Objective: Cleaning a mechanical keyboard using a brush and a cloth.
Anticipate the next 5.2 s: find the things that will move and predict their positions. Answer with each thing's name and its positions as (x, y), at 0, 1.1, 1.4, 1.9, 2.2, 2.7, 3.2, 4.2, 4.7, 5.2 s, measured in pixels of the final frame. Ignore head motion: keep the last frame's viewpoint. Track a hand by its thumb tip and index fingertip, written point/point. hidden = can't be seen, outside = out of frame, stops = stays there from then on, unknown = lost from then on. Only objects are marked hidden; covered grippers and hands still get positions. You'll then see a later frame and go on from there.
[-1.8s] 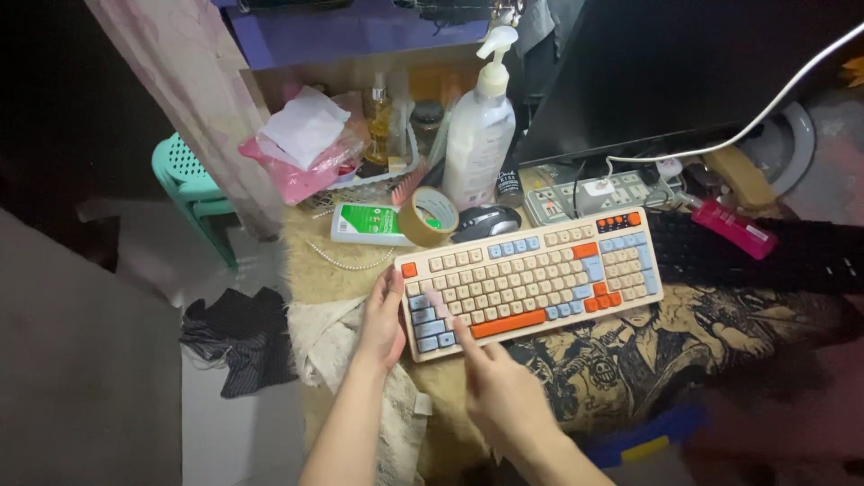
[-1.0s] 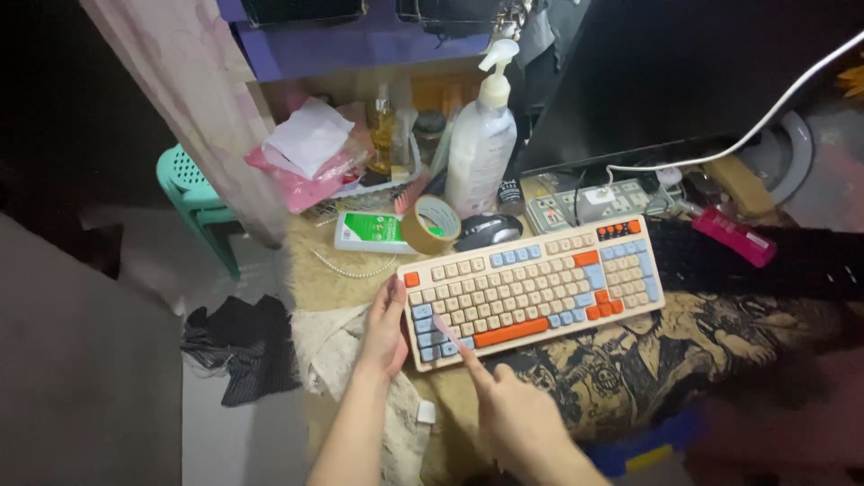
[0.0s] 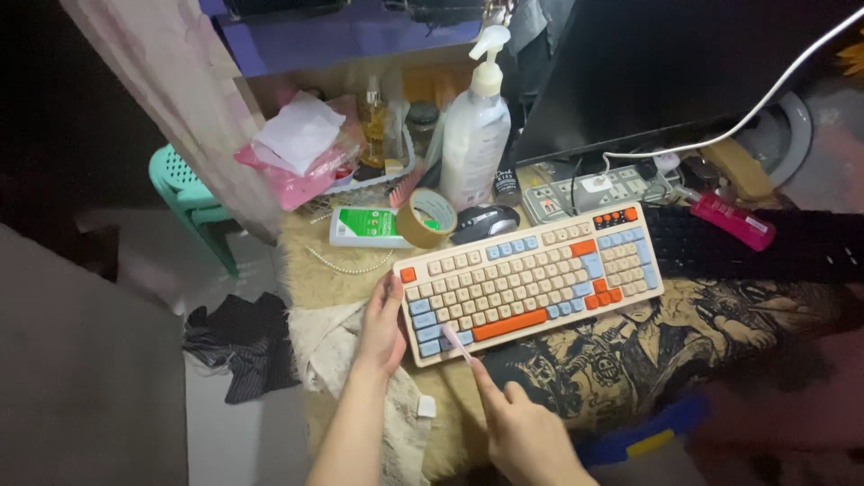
pink toothbrush: (466, 354) (455, 328) (449, 330) (469, 349) (465, 354) (450, 351) (480, 367) (465, 363) (462, 381) (489, 380)
right hand: (493, 418)/(474, 356) (481, 383)/(462, 329) (478, 386)/(456, 328) (489, 411)/(477, 349) (493, 416)/(475, 350) (485, 415)/(460, 349) (504, 431)/(489, 365) (496, 438)/(474, 362) (490, 447)/(472, 384) (524, 440)/(495, 375)

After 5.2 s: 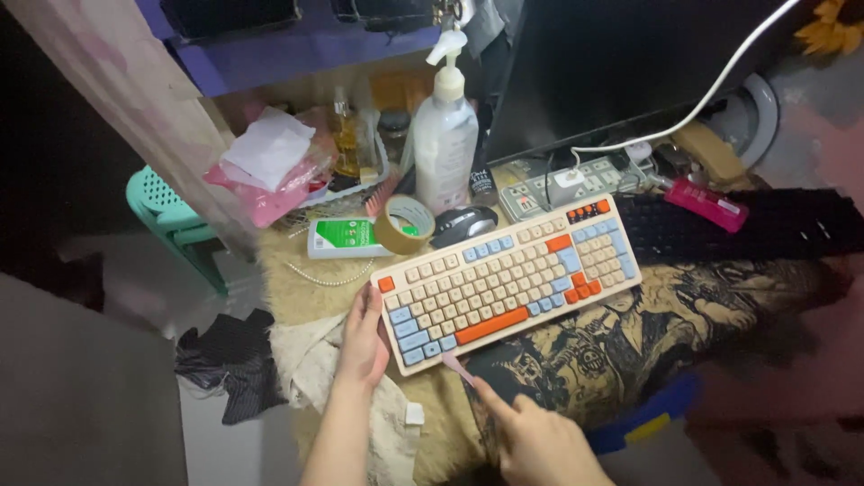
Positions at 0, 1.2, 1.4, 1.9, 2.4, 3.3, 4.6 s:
pink toothbrush: (470, 379) (473, 314) (472, 334) (466, 332) (474, 321) (500, 301) (525, 333)
right hand: (508, 436)/(476, 374) (496, 366)/(481, 312) (503, 396)/(480, 333) (500, 396)/(475, 334) (499, 380)/(486, 326) (527, 355)/(508, 302) (549, 386)/(532, 333)

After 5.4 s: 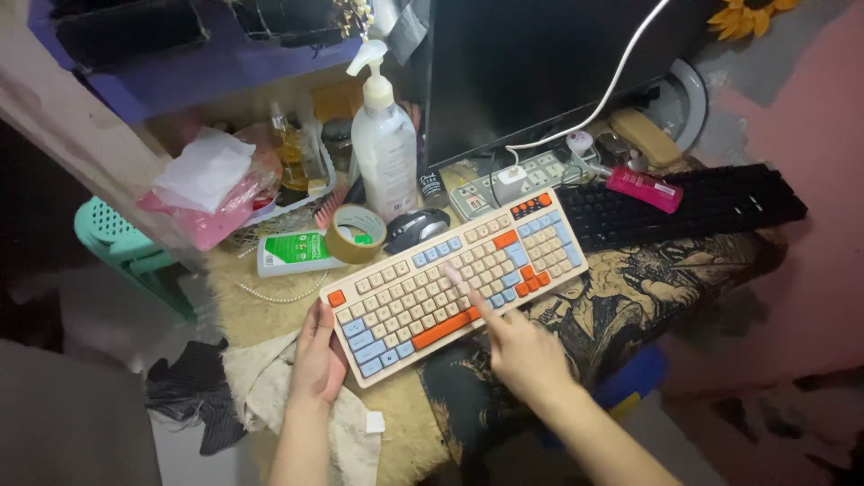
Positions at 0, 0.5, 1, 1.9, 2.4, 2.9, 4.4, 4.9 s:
pink toothbrush: (468, 290) (471, 302) (487, 320) (508, 278) (509, 278) (511, 309) (504, 327) (500, 314)
right hand: (494, 337)/(474, 290) (498, 348)/(479, 299) (511, 369)/(490, 314) (566, 284)/(511, 271) (546, 320)/(505, 270) (535, 341)/(503, 300) (538, 363)/(511, 319) (523, 350)/(506, 313)

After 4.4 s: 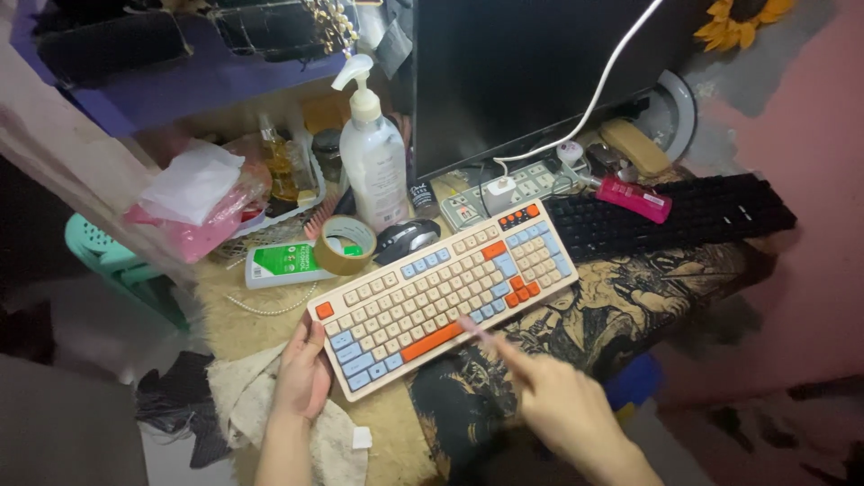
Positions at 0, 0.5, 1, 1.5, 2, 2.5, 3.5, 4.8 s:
pink toothbrush: (485, 337) (481, 324) (507, 341) (497, 372) (513, 319) (513, 306) (516, 302) (499, 331)
right hand: (518, 373)/(492, 329) (504, 361)/(487, 323) (533, 373)/(517, 340) (526, 407)/(504, 369) (555, 369)/(516, 314) (555, 344)/(518, 302) (554, 341)/(517, 299) (517, 356)/(505, 321)

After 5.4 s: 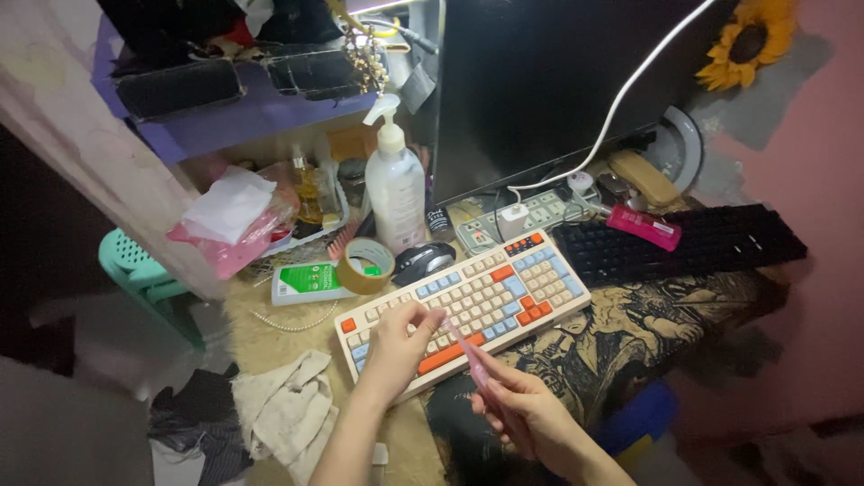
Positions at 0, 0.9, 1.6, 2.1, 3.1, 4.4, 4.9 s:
cream keyboard with orange and blue keys: (466, 313) (466, 313) (464, 314) (455, 315) (451, 318) (440, 317) (450, 316)
pink toothbrush: (473, 359) (314, 447) (401, 348) (398, 339) (370, 378) (381, 419) (385, 426)
off-white cloth: (289, 418) (306, 436) (284, 408) stops
left hand: (439, 315)/(427, 324) (269, 423)/(256, 399) (328, 333)/(335, 331) (339, 330)/(342, 318) (339, 338)/(342, 323) (336, 342)/(337, 326) (342, 338)/(346, 323)
right hand: (490, 382)/(473, 352) (362, 481)/(321, 447) (420, 393)/(409, 339) (420, 378)/(406, 334) (410, 410)/(379, 376) (419, 478)/(391, 428) (426, 476)/(391, 427)

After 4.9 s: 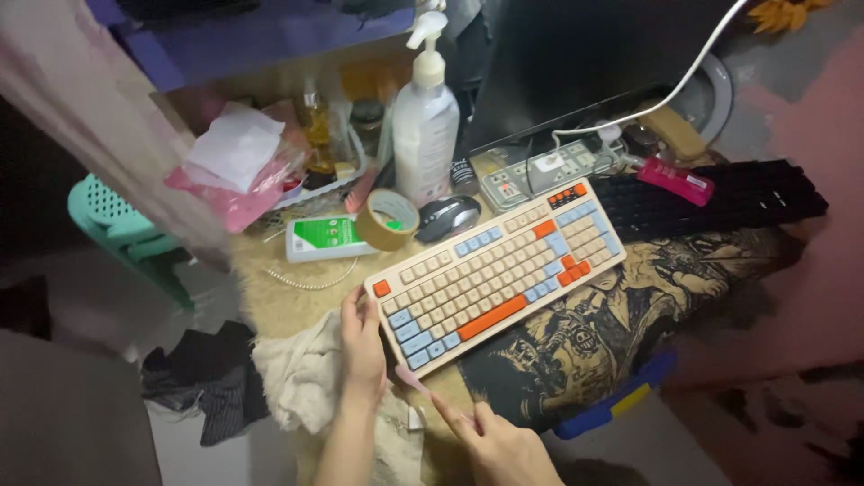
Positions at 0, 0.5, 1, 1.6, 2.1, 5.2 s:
cream keyboard with orange and blue keys: (497, 277) (510, 276) (520, 277) (524, 272) (515, 273) (498, 273)
pink toothbrush: (428, 392) (480, 370) (572, 318) (607, 290) (614, 264) (634, 244)
left hand: (371, 300)/(372, 284) (366, 301)/(369, 290) (360, 305)/(366, 295) (357, 306)/(360, 298) (346, 304)/(348, 304) (326, 304)/(332, 305)
right hand: (474, 440)/(437, 393) (526, 411)/(492, 369) (607, 365)/(585, 315) (640, 336)/(622, 287) (633, 308)/(625, 268) (656, 280)/(646, 248)

